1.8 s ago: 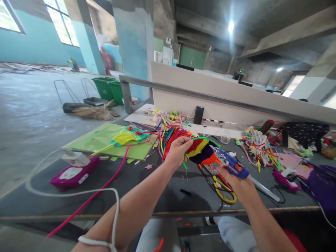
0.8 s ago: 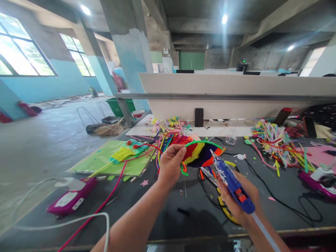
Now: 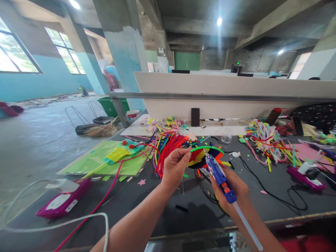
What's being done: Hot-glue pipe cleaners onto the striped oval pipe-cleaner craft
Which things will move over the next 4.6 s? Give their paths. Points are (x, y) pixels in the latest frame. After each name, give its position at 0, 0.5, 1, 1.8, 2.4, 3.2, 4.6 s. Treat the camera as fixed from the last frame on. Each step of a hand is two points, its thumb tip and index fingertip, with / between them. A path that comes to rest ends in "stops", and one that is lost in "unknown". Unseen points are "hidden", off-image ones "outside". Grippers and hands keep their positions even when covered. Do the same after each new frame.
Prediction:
striped oval pipe-cleaner craft with green rim: (200, 157) (201, 158) (202, 158) (178, 180) (176, 211) stops
blue hot glue gun: (220, 178) (216, 183) (217, 183) (235, 181) (210, 180) (211, 181) hidden
left hand: (190, 154)/(190, 152) (192, 156)/(192, 154) (193, 158)/(193, 155) (162, 156)/(162, 156) (174, 169)/(167, 170) stops
right hand: (214, 179)/(213, 174) (209, 183)/(211, 183) (210, 184)/(212, 185) (223, 196)/(225, 205) (200, 200)/(206, 212) (201, 199)/(205, 210) unknown

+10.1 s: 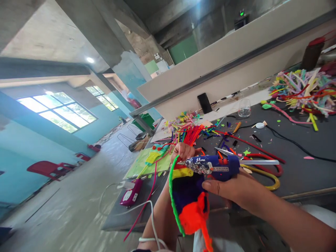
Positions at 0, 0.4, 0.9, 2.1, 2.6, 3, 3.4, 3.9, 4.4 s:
striped oval pipe-cleaner craft with green rim: (188, 194) (187, 195) (191, 192) (196, 193) (194, 193) (192, 190) (200, 185) (203, 190) (200, 186)
blue hot glue gun: (214, 166) (210, 171) (216, 169) (231, 162) (228, 168) (234, 164) (238, 161) (226, 151) (232, 162)
left hand: (180, 153)/(179, 156) (178, 154)/(181, 155) (181, 155)/(182, 156) (185, 160)/(190, 158) (183, 159)/(188, 157) (180, 157)/(186, 155) (189, 156)/(194, 153) (193, 159)/(198, 155) (191, 157)/(196, 154)
right hand: (199, 192)/(209, 193) (199, 191)/(212, 196) (205, 188)/(216, 196) (216, 177)/(236, 191) (214, 184)/(238, 200) unknown

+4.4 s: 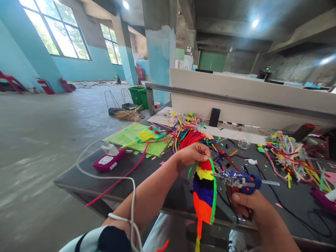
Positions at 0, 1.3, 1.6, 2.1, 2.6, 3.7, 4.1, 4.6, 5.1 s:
striped oval pipe-cleaner craft with green rim: (204, 188) (183, 154) (201, 157) (215, 180) (219, 186) (225, 198) stops
blue hot glue gun: (240, 181) (259, 178) (266, 176) (259, 171) (259, 169) (253, 171) stops
left hand: (208, 160)/(208, 159) (183, 133)/(182, 133) (196, 139)/(193, 138) (217, 160)/(214, 159) (224, 165)/(221, 165) (233, 175)/(233, 177) (235, 176)/(235, 179) (238, 179)/(234, 179) (229, 174)/(224, 179)
right hand: (232, 195)/(237, 204) (249, 188)/(247, 194) (250, 177)/(249, 180) (243, 170)/(244, 169) (244, 170)/(245, 170) (240, 180)/(241, 176) (242, 182)/(242, 177) (241, 181)/(242, 178) (239, 181)/(241, 178)

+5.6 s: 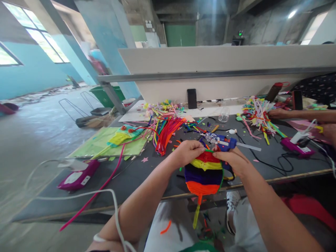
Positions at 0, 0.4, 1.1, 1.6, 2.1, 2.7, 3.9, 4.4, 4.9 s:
striped oval pipe-cleaner craft with green rim: (204, 173) (203, 172) (203, 174) (203, 174) (204, 174) (204, 175) (192, 156) (207, 112) (223, 119)
blue hot glue gun: (223, 143) (222, 142) (222, 143) (221, 143) (222, 141) (221, 142) (241, 140) (268, 148) (272, 164)
left hand: (205, 150)/(203, 155) (201, 150)/(199, 154) (199, 153)/(199, 155) (195, 156)/(201, 152) (197, 158)/(201, 151) (197, 159)/(202, 154) (186, 139)/(188, 134) (195, 97)/(198, 90) (210, 108)/(221, 102)
right hand: (213, 154)/(214, 150) (213, 155)/(214, 151) (212, 155)/(213, 151) (212, 155)/(213, 151) (212, 149)/(215, 148) (211, 152)/(215, 151) (226, 142)/(227, 146) (246, 142)/(243, 149) (244, 153)/(245, 159)

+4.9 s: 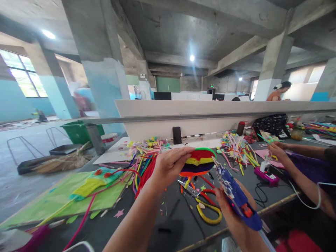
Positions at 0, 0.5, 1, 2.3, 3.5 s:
striped oval pipe-cleaner craft with green rim: (197, 162) (202, 165) (203, 166) (199, 166) (200, 169)
blue hot glue gun: (236, 196) (232, 197) (231, 196) (233, 190) (233, 192)
left hand: (188, 155)/(195, 150) (194, 161)/(203, 156) (194, 164)/(205, 158) (191, 158)/(197, 153) (192, 160)/(199, 155)

